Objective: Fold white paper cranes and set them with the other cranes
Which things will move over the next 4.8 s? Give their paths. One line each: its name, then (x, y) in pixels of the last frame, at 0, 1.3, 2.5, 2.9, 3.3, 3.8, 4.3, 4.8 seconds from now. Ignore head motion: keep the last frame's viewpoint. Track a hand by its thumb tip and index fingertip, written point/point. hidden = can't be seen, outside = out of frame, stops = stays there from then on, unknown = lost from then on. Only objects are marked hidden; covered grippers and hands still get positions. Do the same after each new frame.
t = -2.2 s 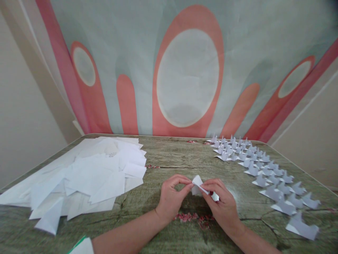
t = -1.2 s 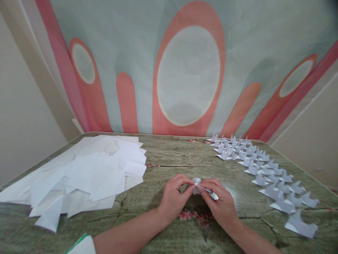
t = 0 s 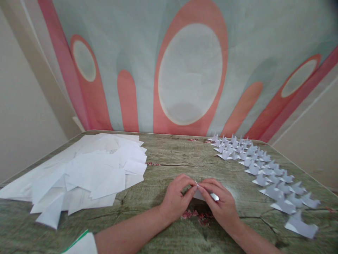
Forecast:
left hand: (196, 188)/(198, 190) (198, 189)/(199, 191) (198, 190)/(199, 195) (199, 191)/(199, 197) (200, 191)/(193, 201) (202, 198)/(196, 203) (198, 187)/(197, 197) (196, 184)/(195, 196)
right hand: (202, 191)/(198, 188) (202, 188)/(199, 188) (200, 186)/(200, 190) (201, 185)/(199, 190) (200, 186)/(199, 190) (202, 180)/(201, 186) (201, 182)/(201, 190) (201, 184)/(203, 193)

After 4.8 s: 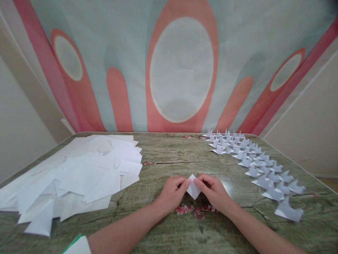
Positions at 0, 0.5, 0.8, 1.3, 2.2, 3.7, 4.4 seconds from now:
small folded white paper: (193, 187) (191, 189) (191, 185) (188, 180) (190, 181) (192, 184) (195, 183)
left hand: (191, 180)/(190, 193) (190, 180)/(190, 188) (189, 178)/(191, 184) (185, 174)/(186, 181) (185, 175)/(188, 176) (189, 184)/(192, 181) (188, 181)/(190, 175)
right hand: (196, 180)/(198, 189) (195, 182)/(198, 190) (190, 189)/(194, 195) (190, 189)/(194, 195) (198, 177)/(197, 183) (196, 178)/(194, 181) (199, 174)/(197, 177)

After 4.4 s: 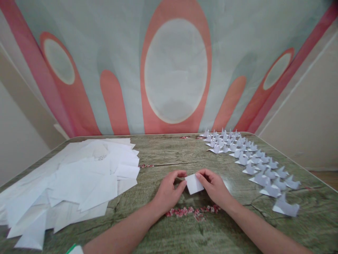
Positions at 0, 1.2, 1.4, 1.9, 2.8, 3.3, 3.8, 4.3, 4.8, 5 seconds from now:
small folded white paper: (194, 184) (194, 183) (193, 184) (191, 183) (188, 174) stops
left hand: (186, 183)/(189, 176) (198, 203)/(196, 184) (199, 206)/(194, 185) (195, 207)/(190, 189) (187, 185)/(187, 182) (185, 185)/(188, 182) (186, 185)/(188, 182) (185, 186)/(185, 184) (189, 194)/(191, 180) (190, 196)/(191, 180)
right hand: (197, 175)/(196, 178) (204, 190)/(190, 179) (206, 193)/(191, 181) (209, 196)/(194, 187) (198, 180)/(191, 177) (194, 174)/(193, 176) (197, 178)/(193, 179) (195, 174)/(193, 178) stops

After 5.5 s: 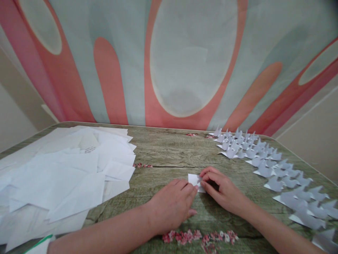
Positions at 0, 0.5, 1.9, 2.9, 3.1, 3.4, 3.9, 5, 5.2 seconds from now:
right hand: (204, 183)/(203, 188) (203, 183)/(203, 186) (202, 181)/(203, 186) (203, 180)/(205, 183) (205, 177)/(206, 180) (203, 181)/(203, 178) (203, 181)/(202, 175) (208, 186)/(198, 184) (206, 190)/(196, 186)

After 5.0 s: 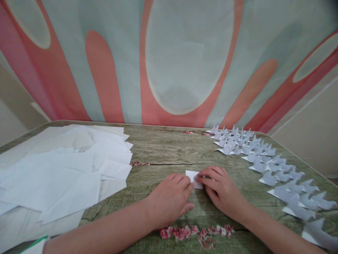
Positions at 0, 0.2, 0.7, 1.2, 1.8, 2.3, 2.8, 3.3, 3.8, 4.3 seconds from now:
left hand: (194, 209)/(194, 189) (194, 211)/(195, 189) (195, 213)/(196, 191) (194, 214)/(194, 190) (192, 207)/(189, 194) (184, 185)/(193, 176) (182, 183)/(191, 182) (186, 189)/(188, 189) (189, 191)/(191, 191) (192, 191)/(199, 183)
right hand: (205, 183)/(195, 181) (203, 186)/(193, 183) (202, 188)/(194, 182) (203, 187)/(195, 183) (203, 187)/(195, 183) (205, 191)/(195, 182) (205, 196)/(194, 184) (202, 195)/(191, 186) (199, 188)/(191, 186) (200, 191)/(191, 186)

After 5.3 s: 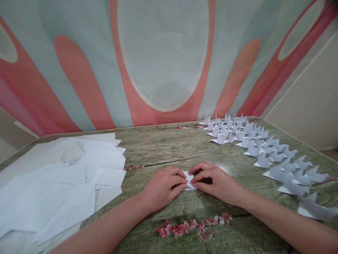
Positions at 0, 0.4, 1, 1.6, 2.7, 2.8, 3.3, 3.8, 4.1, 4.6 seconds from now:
left hand: (187, 187)/(191, 187) (187, 180)/(189, 184) (186, 180)/(188, 184) (185, 180)/(186, 180) (185, 178)/(189, 178) (185, 178)/(189, 177) (186, 179)/(187, 174) (184, 178)/(187, 174) (184, 177)/(187, 174) (183, 175)/(186, 174)
right hand: (195, 184)/(191, 186) (196, 184)/(192, 186) (214, 190)/(189, 184) (210, 201)/(190, 186) (205, 198)/(189, 186) (203, 197)/(188, 185) (205, 196)/(187, 185) (207, 196)/(187, 187) (207, 201)/(189, 189) (210, 201)/(190, 190)

